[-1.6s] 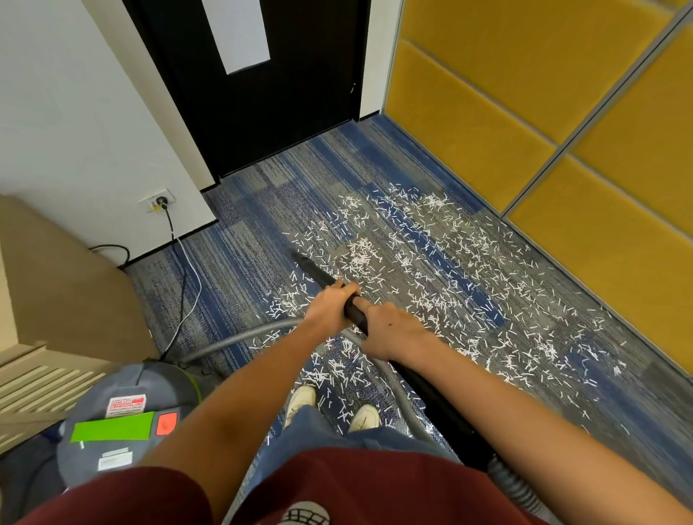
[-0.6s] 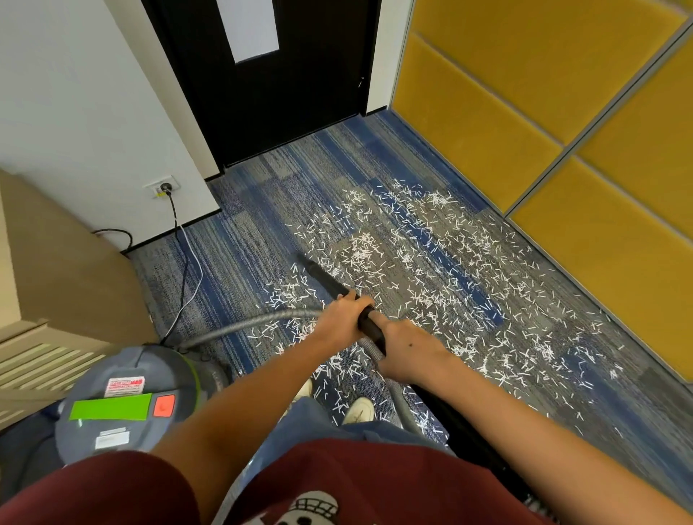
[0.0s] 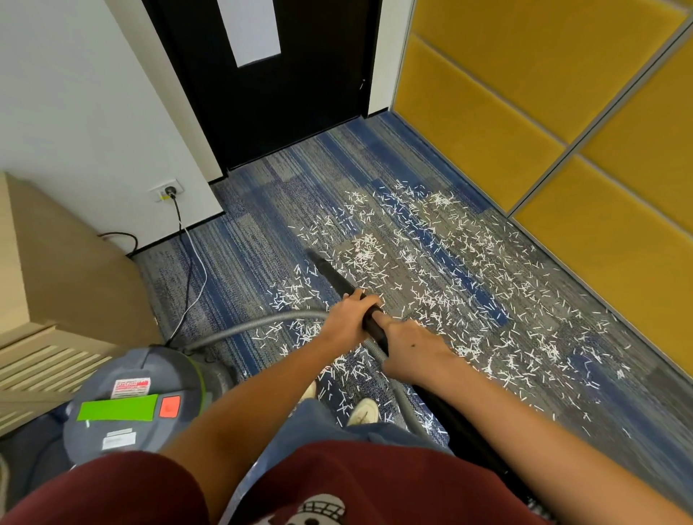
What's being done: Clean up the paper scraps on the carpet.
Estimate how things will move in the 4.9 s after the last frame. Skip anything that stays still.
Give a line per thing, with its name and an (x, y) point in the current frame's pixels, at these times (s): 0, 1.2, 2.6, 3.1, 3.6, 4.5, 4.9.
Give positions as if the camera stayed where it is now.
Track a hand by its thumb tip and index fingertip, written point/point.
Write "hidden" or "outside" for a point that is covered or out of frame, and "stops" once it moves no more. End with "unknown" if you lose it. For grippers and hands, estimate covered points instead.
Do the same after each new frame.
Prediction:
black vacuum wand with grey hose: (375, 326) (373, 303) (373, 319) (368, 283) (341, 248) (379, 273) (391, 288)
left hand: (367, 324)/(377, 311) (368, 303)/(377, 291) (363, 313)/(370, 300) (353, 278)/(366, 260) (335, 248)/(343, 236) (373, 272)/(383, 263) (383, 287)/(397, 270)
right hand: (389, 357)/(370, 315) (383, 329)/(372, 293) (385, 346)/(369, 301) (371, 309)/(363, 265) (342, 260)/(331, 230) (375, 298)/(375, 259) (403, 316)/(385, 270)

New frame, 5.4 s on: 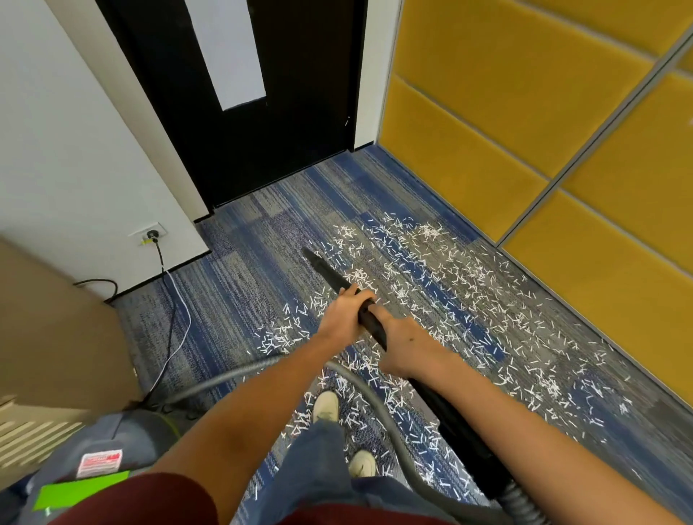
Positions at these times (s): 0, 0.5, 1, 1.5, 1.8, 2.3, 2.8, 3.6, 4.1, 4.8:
black vacuum wand with grey hose: (372, 325) (355, 281) (376, 286) (380, 297) (400, 300) (421, 302) (382, 254) (408, 267) (410, 284) (420, 297)
left hand: (364, 317)/(374, 304) (350, 283)/(360, 271) (370, 289)/(382, 274) (369, 294)/(378, 275) (390, 300)/(400, 285) (408, 301)/(420, 287) (372, 255)/(383, 236) (399, 271)/(413, 260) (401, 283)/(411, 269) (409, 297)/(421, 282)
right hand: (381, 360)/(365, 303) (365, 300)/(351, 264) (390, 309)/(373, 268) (401, 325)/(384, 283) (425, 329)/(403, 287) (445, 327)/(424, 289) (403, 267)/(385, 240) (425, 288)/(408, 254) (434, 305)/(412, 271) (449, 321)/(427, 288)

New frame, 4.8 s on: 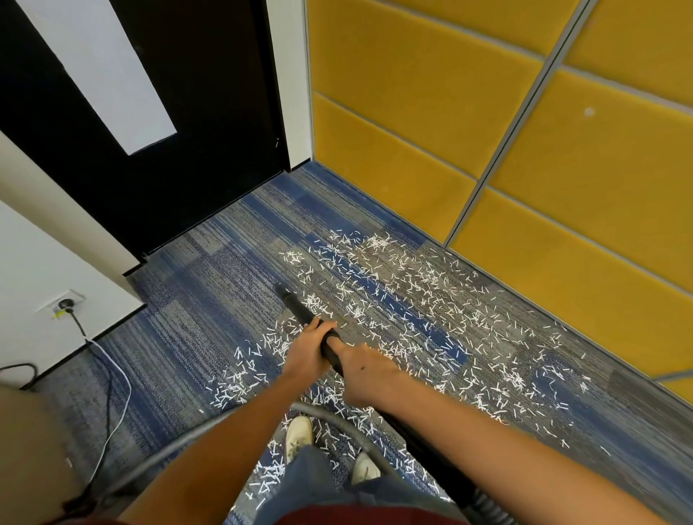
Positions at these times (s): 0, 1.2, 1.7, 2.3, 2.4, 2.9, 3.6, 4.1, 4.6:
black vacuum wand with grey hose: (331, 353) (351, 370) (332, 336) (355, 350) (358, 357) (381, 382) (374, 350) (371, 332) (360, 319)
left hand: (326, 349)/(338, 329) (342, 360)/(352, 342) (328, 333)/(337, 316) (348, 347)/(359, 333) (352, 352)/(361, 337) (374, 374)/(384, 355) (366, 345)/(377, 329) (366, 333)/(375, 314) (353, 320)/(369, 304)
right hand: (355, 385)/(331, 348) (377, 408)/(349, 363) (352, 368)/(329, 328) (376, 384)/(348, 340) (380, 391)/(351, 346) (407, 426)/(379, 370) (399, 383)/(373, 341) (389, 363)/(367, 314) (374, 345)/(355, 302)

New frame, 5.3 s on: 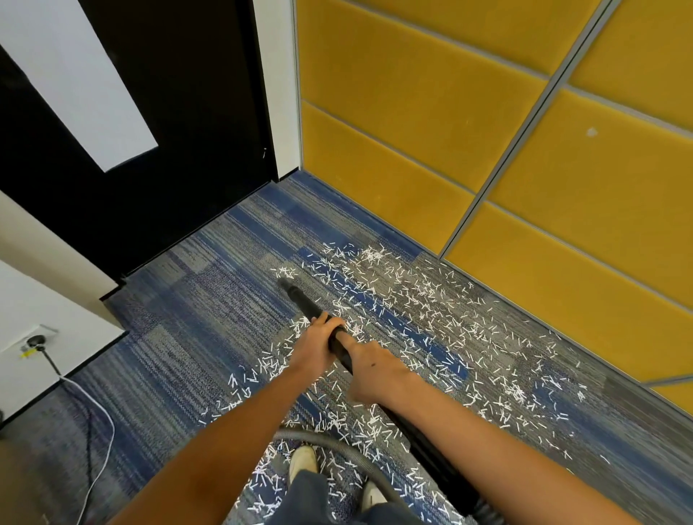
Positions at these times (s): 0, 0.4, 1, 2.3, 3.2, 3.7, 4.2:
black vacuum wand with grey hose: (340, 350) (349, 344) (333, 342) (321, 326) (290, 323) (339, 324) (405, 338)
left hand: (333, 342)/(343, 318) (342, 337)/(354, 311) (326, 337)/(338, 314) (319, 322)/(329, 307) (289, 323)/(302, 304) (333, 320)/(347, 302) (394, 332)/(399, 309)
right hand: (357, 387)/(337, 334) (364, 376)/(344, 327) (351, 374)/(328, 325) (333, 359)/(317, 309) (299, 355)/(285, 307) (350, 357)/(340, 310) (435, 371)/(406, 322)

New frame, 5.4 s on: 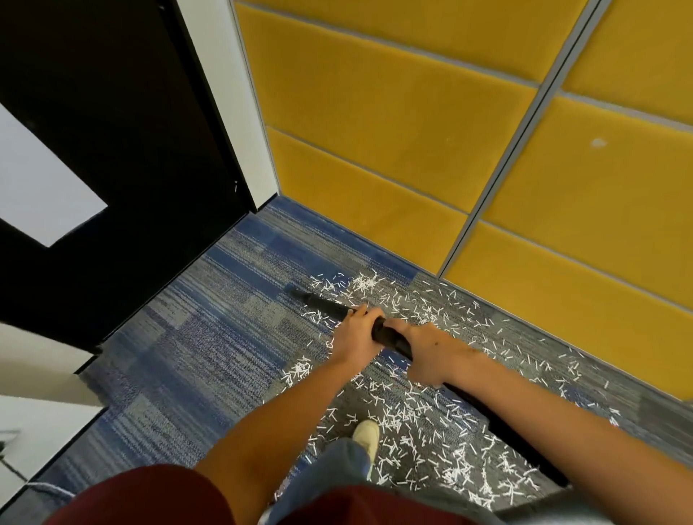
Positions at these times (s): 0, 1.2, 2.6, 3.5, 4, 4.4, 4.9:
black vacuum wand with grey hose: (390, 338) (411, 347) (425, 345) (470, 349) (471, 365) (488, 379) (456, 391)
left hand: (381, 334)/(383, 319) (398, 342)/(401, 326) (412, 339)/(415, 325) (456, 343)/(460, 330) (454, 354)/(455, 339) (469, 369)/(469, 353) (437, 384)/(440, 366)
right hand: (411, 364)/(378, 318) (439, 376)/(405, 332) (452, 375)/(423, 335) (503, 380)/(469, 333) (508, 400)/(472, 350) (530, 419)/(489, 364) (500, 429)/(457, 379)

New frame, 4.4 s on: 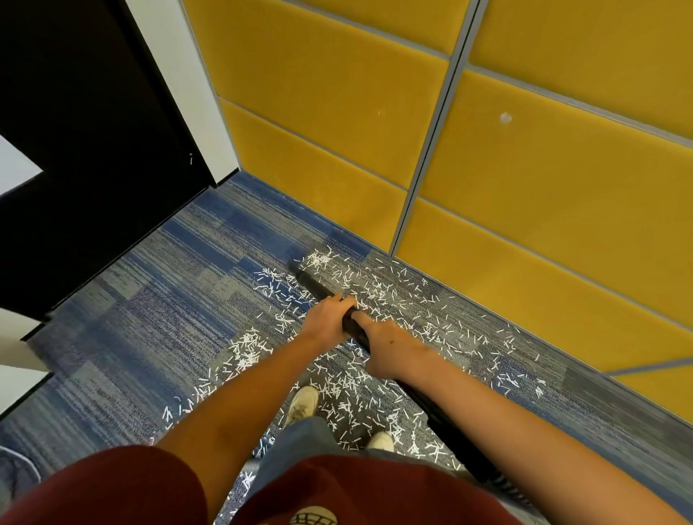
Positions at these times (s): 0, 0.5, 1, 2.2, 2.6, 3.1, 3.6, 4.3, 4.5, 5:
black vacuum wand with grey hose: (356, 329) (325, 339) (331, 324) (360, 365) (362, 382) (392, 384) (381, 403) (405, 383) (397, 380) (395, 360)
left hand: (350, 323)/(354, 309) (318, 336)/(323, 320) (324, 318)/(328, 304) (352, 356)/(355, 337) (349, 373)/(352, 356) (376, 373)/(378, 359) (369, 392)/(365, 372) (391, 374)/(394, 353) (381, 370)/(388, 345) (382, 349)/(388, 331)
right hand: (373, 359)/(350, 313) (344, 367)/(317, 325) (347, 351)/(322, 308) (387, 402)/(353, 354) (388, 419)/(354, 371) (416, 429)/(381, 370) (413, 443)/(366, 388) (436, 422)/(398, 369) (426, 421)/(390, 368) (419, 394)/(389, 345)

